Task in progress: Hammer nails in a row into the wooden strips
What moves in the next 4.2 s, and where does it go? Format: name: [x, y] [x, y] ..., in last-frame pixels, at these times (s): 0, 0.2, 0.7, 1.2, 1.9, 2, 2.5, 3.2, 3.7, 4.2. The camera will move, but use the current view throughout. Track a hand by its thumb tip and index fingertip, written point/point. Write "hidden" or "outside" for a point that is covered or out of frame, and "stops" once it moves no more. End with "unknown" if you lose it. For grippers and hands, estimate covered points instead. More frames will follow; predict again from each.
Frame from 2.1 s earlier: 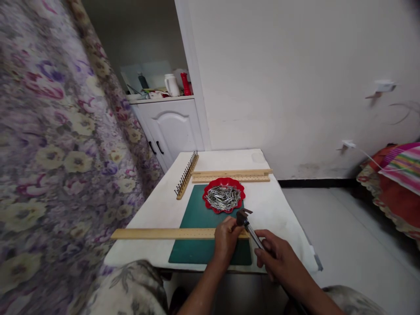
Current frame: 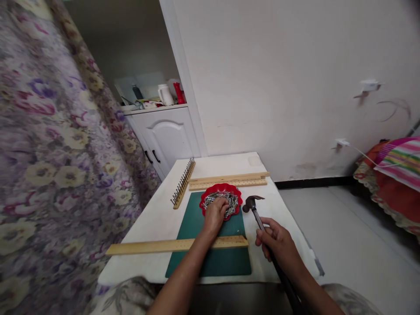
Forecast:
claw hammer: [262, 228] [262, 230] [264, 232] [264, 233] [264, 239] [264, 246] [262, 255] [264, 239] [268, 222] [272, 211]
steel nail: [227, 205] [229, 212] [237, 238] [238, 237] [242, 239] [241, 239] [239, 238] [239, 239] hidden hidden
left hand: [227, 206]/[229, 207] [228, 211]/[229, 210] [236, 240]/[236, 243] [238, 239]/[239, 242] [240, 238]/[242, 243] [240, 239]/[242, 243] [239, 240]/[241, 245] [234, 243]/[237, 244] [219, 249]/[223, 239] [223, 234]/[226, 231]
right hand: [257, 228]/[255, 222] [258, 230]/[255, 223] [258, 232]/[256, 225] [258, 233]/[256, 226] [262, 245]/[257, 235] [262, 256]/[256, 244] [261, 267]/[253, 253] [261, 246]/[257, 235] [264, 223]/[263, 217] [266, 209]/[265, 204]

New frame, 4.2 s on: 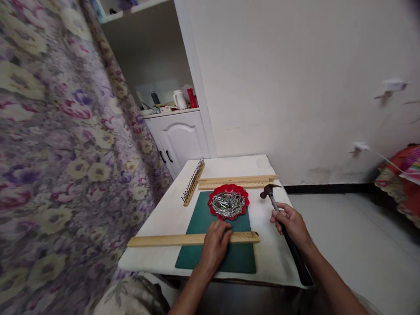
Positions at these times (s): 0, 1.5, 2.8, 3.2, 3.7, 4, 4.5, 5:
claw hammer: [278, 213] [264, 215] [272, 219] [273, 219] [270, 232] [266, 239] [264, 239] [265, 235]
steel nail: hidden [236, 212] [248, 229] stops
left hand: [229, 231]/[232, 229] [234, 213]/[237, 213] [247, 228]/[247, 230] [246, 228]/[247, 230] [247, 230]/[249, 232] stops
right hand: [272, 209]/[271, 205] [258, 215]/[260, 208] [266, 218]/[266, 211] [267, 219]/[267, 212] [269, 238]/[264, 229] [264, 245]/[258, 235] [264, 247]/[257, 235] [265, 242]/[259, 231]

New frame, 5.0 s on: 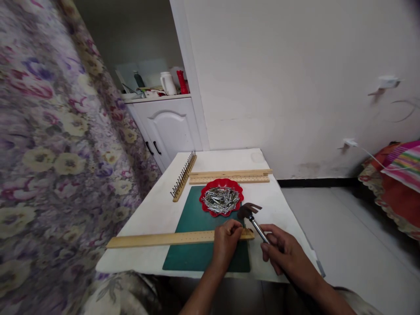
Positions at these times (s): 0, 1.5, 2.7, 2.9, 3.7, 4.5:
claw hammer: [262, 234] [263, 222] [266, 225] [266, 225] [266, 245] [264, 244]
steel nail: hidden [229, 198] [242, 230] stops
left hand: [240, 229]/[242, 231] [228, 199]/[231, 200] [241, 229]/[243, 233] [242, 230]/[243, 233] [241, 232]/[244, 236] [242, 233]/[244, 239]
right hand: [261, 242]/[255, 230] [259, 224]/[256, 217] [263, 228]/[260, 218] [263, 228]/[259, 218] [267, 257]/[257, 243] [266, 255]/[258, 241]

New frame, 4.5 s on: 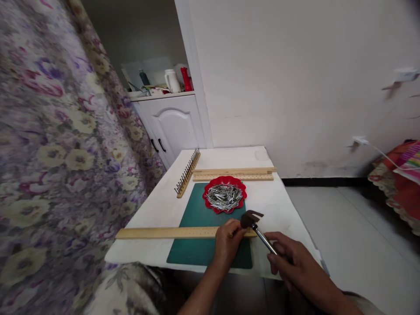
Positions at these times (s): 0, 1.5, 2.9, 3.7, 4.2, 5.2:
claw hammer: [266, 242] [268, 212] [269, 214] [272, 217] [272, 218] [261, 232]
steel nail: hidden hidden [231, 210] [244, 216] [245, 216] [242, 219]
left hand: [244, 230]/[246, 236] [229, 207]/[230, 209] [230, 212]/[230, 214] [242, 216]/[244, 218] stops
right hand: [269, 252]/[260, 238] [265, 214]/[262, 208] [264, 216]/[262, 209] [268, 218]/[266, 211] [268, 221]/[265, 213] [260, 238]/[254, 225]

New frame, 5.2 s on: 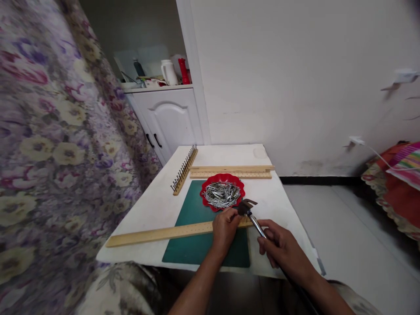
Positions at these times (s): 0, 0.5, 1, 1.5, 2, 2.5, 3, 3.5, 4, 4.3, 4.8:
claw hammer: [261, 231] [267, 223] [261, 231] [265, 225] [271, 218] [268, 216] [267, 217] [268, 217] [271, 220] stops
steel nail: hidden hidden hidden hidden hidden hidden hidden [228, 190] [235, 213] [242, 217] [243, 217]
left hand: [240, 215]/[242, 219] [242, 217]/[242, 217] [240, 216]/[241, 221] [240, 217]/[242, 220] [225, 209]/[229, 210] [226, 197]/[228, 198] [228, 196]/[228, 198] [231, 195]/[230, 197] [234, 213]/[234, 213] [240, 219]/[241, 220] [242, 219]/[243, 221]
right hand: [259, 237]/[253, 224] [265, 227]/[261, 217] [260, 237]/[254, 223] [263, 231]/[258, 219] [269, 220]/[265, 212] [265, 219]/[262, 212] [263, 219]/[260, 212] [264, 218]/[261, 210] [266, 221]/[263, 211] [268, 221]/[265, 212] [268, 224]/[264, 214]

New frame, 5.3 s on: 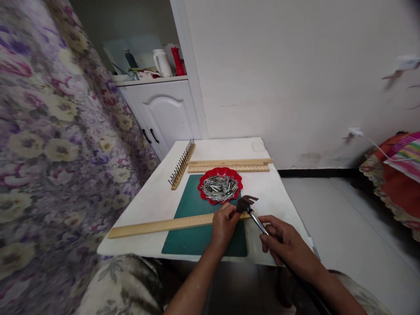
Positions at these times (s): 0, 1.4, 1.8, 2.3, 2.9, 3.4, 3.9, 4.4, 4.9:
claw hammer: [261, 227] [268, 213] [267, 213] [265, 214] [258, 222] [257, 221] [263, 213] [265, 210] [262, 207]
left hand: [239, 212]/[241, 216] [227, 217]/[229, 215] [238, 210]/[243, 209] [237, 211]/[241, 212] [236, 211]/[236, 217] [235, 212]/[236, 217] [234, 213]/[237, 213] [220, 220]/[223, 213] [220, 205]/[222, 203]
right hand: [261, 234]/[254, 223] [265, 217]/[262, 210] [266, 218]/[261, 209] [264, 219]/[260, 210] [256, 229]/[250, 217] [256, 228]/[249, 215] [262, 219]/[258, 208] [263, 213]/[259, 205] [260, 211]/[257, 203]

